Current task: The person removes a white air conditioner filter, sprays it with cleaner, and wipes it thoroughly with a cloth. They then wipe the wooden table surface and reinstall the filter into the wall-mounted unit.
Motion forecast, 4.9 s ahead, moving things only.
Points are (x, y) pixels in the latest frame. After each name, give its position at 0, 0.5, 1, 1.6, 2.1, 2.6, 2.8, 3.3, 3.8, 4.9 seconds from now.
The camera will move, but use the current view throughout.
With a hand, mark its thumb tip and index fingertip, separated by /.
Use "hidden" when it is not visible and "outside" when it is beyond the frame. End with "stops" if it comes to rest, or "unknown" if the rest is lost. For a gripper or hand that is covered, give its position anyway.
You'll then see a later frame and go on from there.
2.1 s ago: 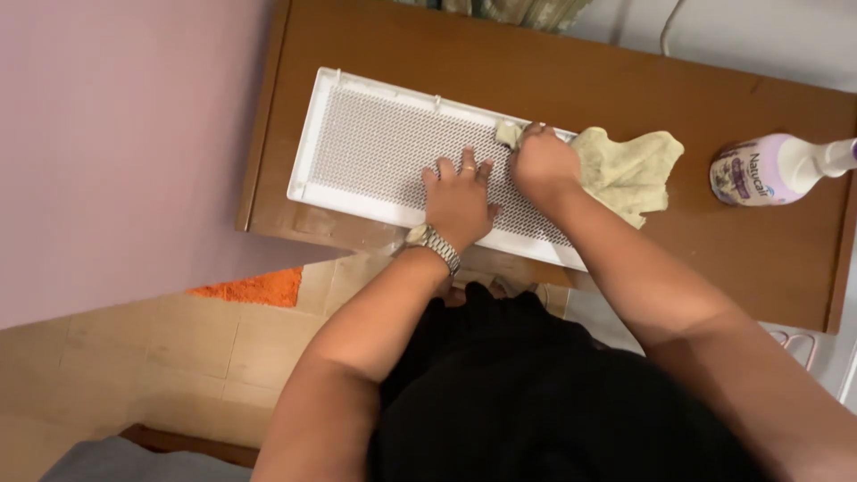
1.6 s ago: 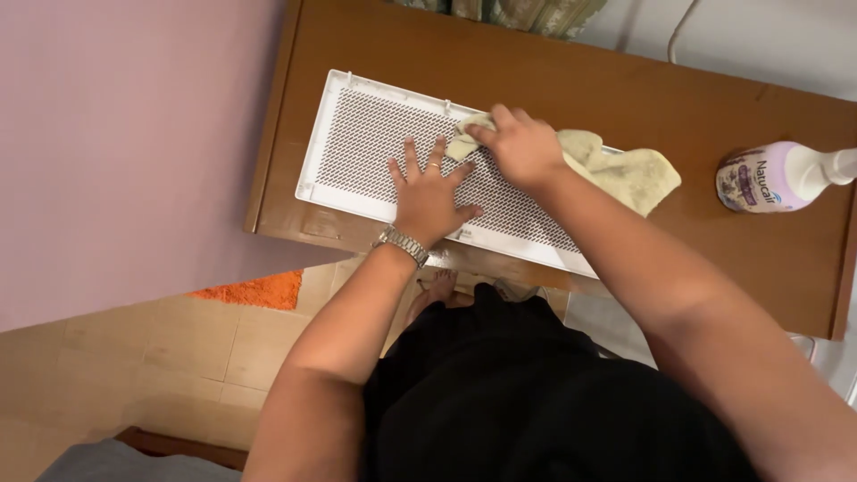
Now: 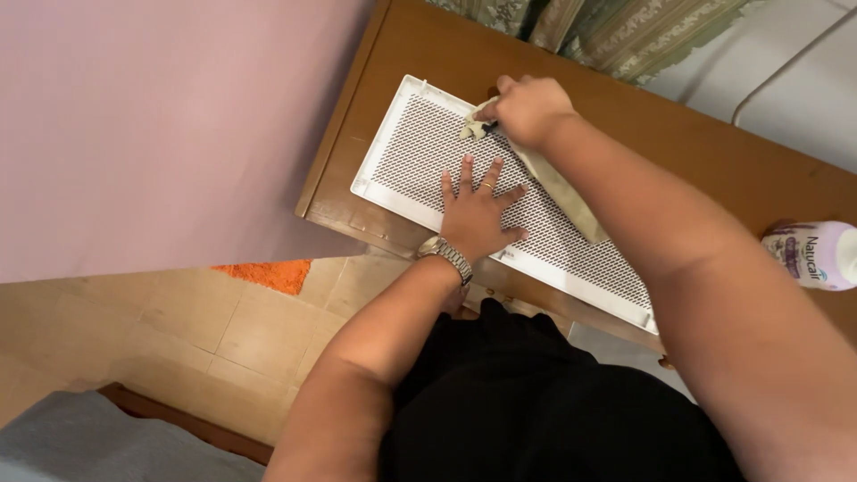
pale yellow cleaning cloth: (552, 181) (553, 192) (570, 144) (582, 120) (544, 156) (580, 170) (580, 172) (570, 145) (564, 126) (550, 118)
left hand: (530, 233)/(525, 187) (530, 232)/(523, 190) (527, 236)/(524, 187) (484, 203)/(475, 150) (476, 205)/(471, 156) stops
right hand: (503, 119)/(475, 118) (489, 143)/(514, 135) (540, 73)/(554, 67) (500, 144)/(505, 130) (537, 102)/(541, 106) (526, 145)/(531, 131) (508, 155)/(519, 135) (484, 140)/(484, 122) (490, 132)/(480, 122) (460, 114)/(453, 104)

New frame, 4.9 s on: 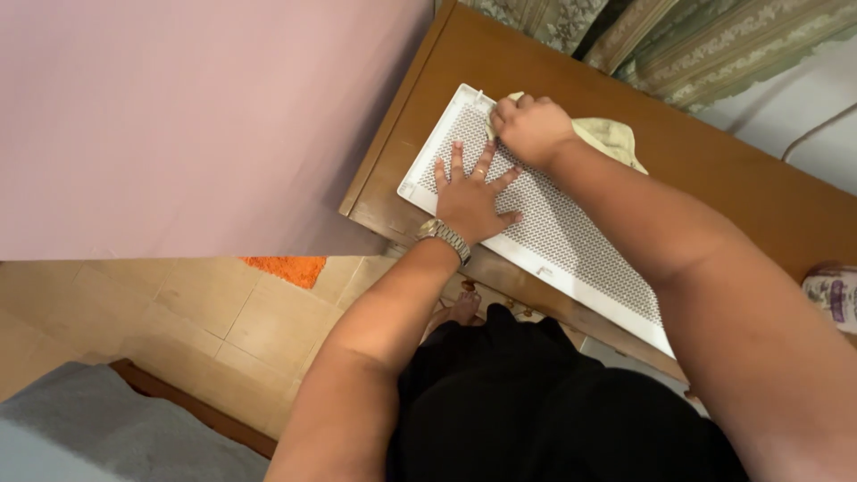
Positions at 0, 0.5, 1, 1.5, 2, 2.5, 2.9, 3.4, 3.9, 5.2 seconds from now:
pale yellow cleaning cloth: (600, 139) (588, 132) (599, 134) (592, 136) (598, 143) (592, 129) (587, 139) (566, 114) (539, 128) (535, 136)
right hand: (509, 128)/(502, 118) (486, 121)/(493, 107) (517, 135)/(509, 121) (494, 134)/(488, 109) (507, 139)/(504, 118) (506, 122)/(511, 113) (557, 51)/(545, 28) (481, 112)/(470, 98) (472, 64)/(466, 39) (460, 97)/(466, 66)

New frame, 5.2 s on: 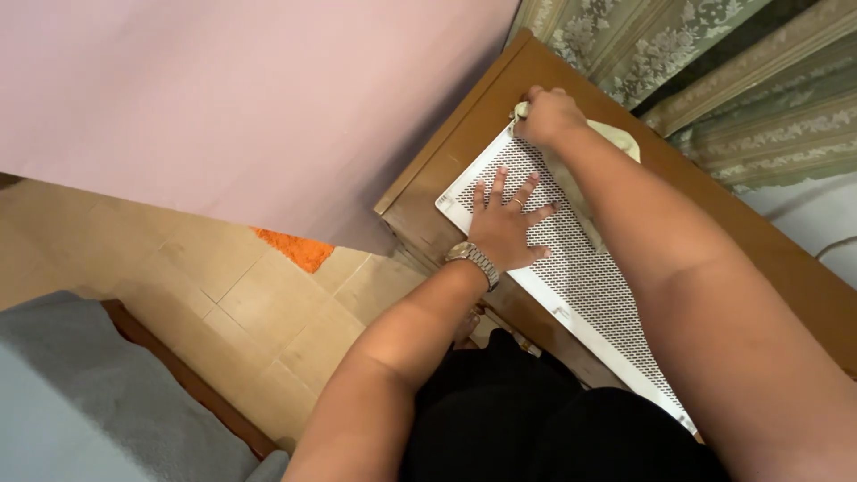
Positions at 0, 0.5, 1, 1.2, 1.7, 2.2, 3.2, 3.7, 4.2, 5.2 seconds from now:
pale yellow cleaning cloth: (578, 181) (560, 184) (571, 209) (579, 182) (580, 198) (605, 155) (566, 202) (639, 157) outside (653, 263)
left hand: (552, 253)/(554, 209) (549, 255)/(555, 206) (550, 255)/(555, 207) (549, 253)/(555, 206) (551, 252)/(553, 206) (551, 251)/(554, 204) (550, 251)/(533, 224) (554, 254)/(557, 204) (551, 183)/(557, 155) (555, 234)/(561, 186)
right hand: (515, 127)/(527, 99) (517, 148)/(524, 114) (510, 125)/(520, 84) (528, 125)/(535, 69) (513, 129)/(516, 98) (548, 103)/(544, 81) (504, 124)/(509, 92) (696, 94)/(733, 60) outside (576, 165)/(575, 172)

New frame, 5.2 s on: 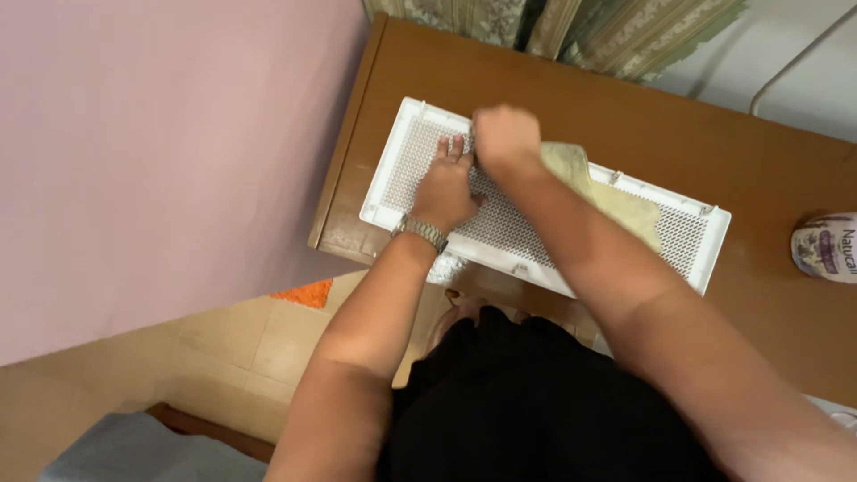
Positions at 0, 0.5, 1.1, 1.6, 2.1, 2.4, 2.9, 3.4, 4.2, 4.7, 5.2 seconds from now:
pale yellow cleaning cloth: (592, 190) (583, 184) (583, 182) (663, 249) (635, 253) (635, 243) (642, 249) (634, 248) (643, 245) (637, 250) (661, 230)
right hand: (481, 127)/(485, 133) (488, 124)/(497, 114) (477, 141)/(479, 140) (597, 200)/(597, 189) (567, 178)/(576, 166) (563, 177)/(584, 160) (562, 185)/(569, 158) (579, 174)/(575, 164) (586, 168)/(581, 162) (570, 168)/(568, 162) (648, 137)/(665, 124)

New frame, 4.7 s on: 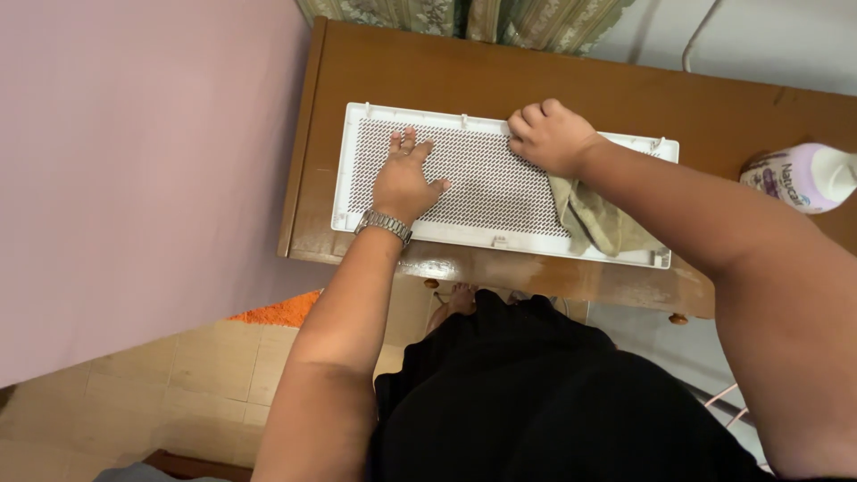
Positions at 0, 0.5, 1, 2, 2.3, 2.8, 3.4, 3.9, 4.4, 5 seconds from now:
white perforated air conditioner filter panel: (505, 183) (507, 181) (505, 179) (557, 120) (538, 138) (525, 137) (531, 138) stops
pale yellow cleaning cloth: (597, 214) (615, 190) (700, 172) (769, 180) (721, 193) (667, 139) (538, 175) (730, 243) (715, 237) (739, 175)
left hand: (447, 185)/(430, 145) (449, 182)/(431, 142) (479, 128)/(468, 106) (509, 135)/(510, 130) (509, 198)/(502, 182) (437, 148)/(417, 128) (395, 151)/(376, 122) (391, 148)/(373, 121) (623, 174)/(620, 133) (663, 200)/(665, 162)
right hand: (523, 144)/(520, 139) (589, 103)/(603, 89) (792, 119)/(787, 85) outside (770, 140)/(781, 120) (667, 133)/(709, 97) (447, 182)/(456, 154) (711, 187)/(720, 168) (737, 200)/(755, 181) (683, 112)/(684, 102)

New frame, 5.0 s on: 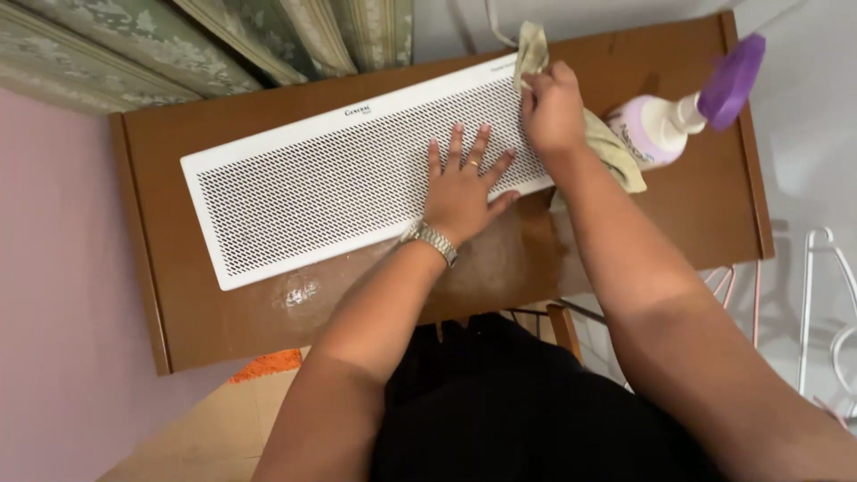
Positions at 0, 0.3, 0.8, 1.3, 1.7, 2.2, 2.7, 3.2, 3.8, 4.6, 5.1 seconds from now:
pale yellow cleaning cloth: (596, 137) (608, 173) (595, 128) (588, 235) (504, 240) (506, 220) (508, 219) (484, 243) (476, 238) (485, 242) (483, 249)
left hand: (519, 195)/(512, 152) (520, 190)/(512, 149) (519, 192)/(515, 147) (502, 183)/(487, 121) (386, 240)/(365, 183) (383, 238)/(367, 190) stops
right hand: (525, 88)/(522, 77) (546, 131)/(545, 119) (528, 84)/(525, 79) (520, 204)/(516, 191) (443, 213)/(438, 203) (426, 217)/(420, 205) (445, 226)/(435, 216) (419, 221)/(424, 208) (422, 219)/(436, 209) (441, 178)/(436, 178) (428, 227)/(412, 176)

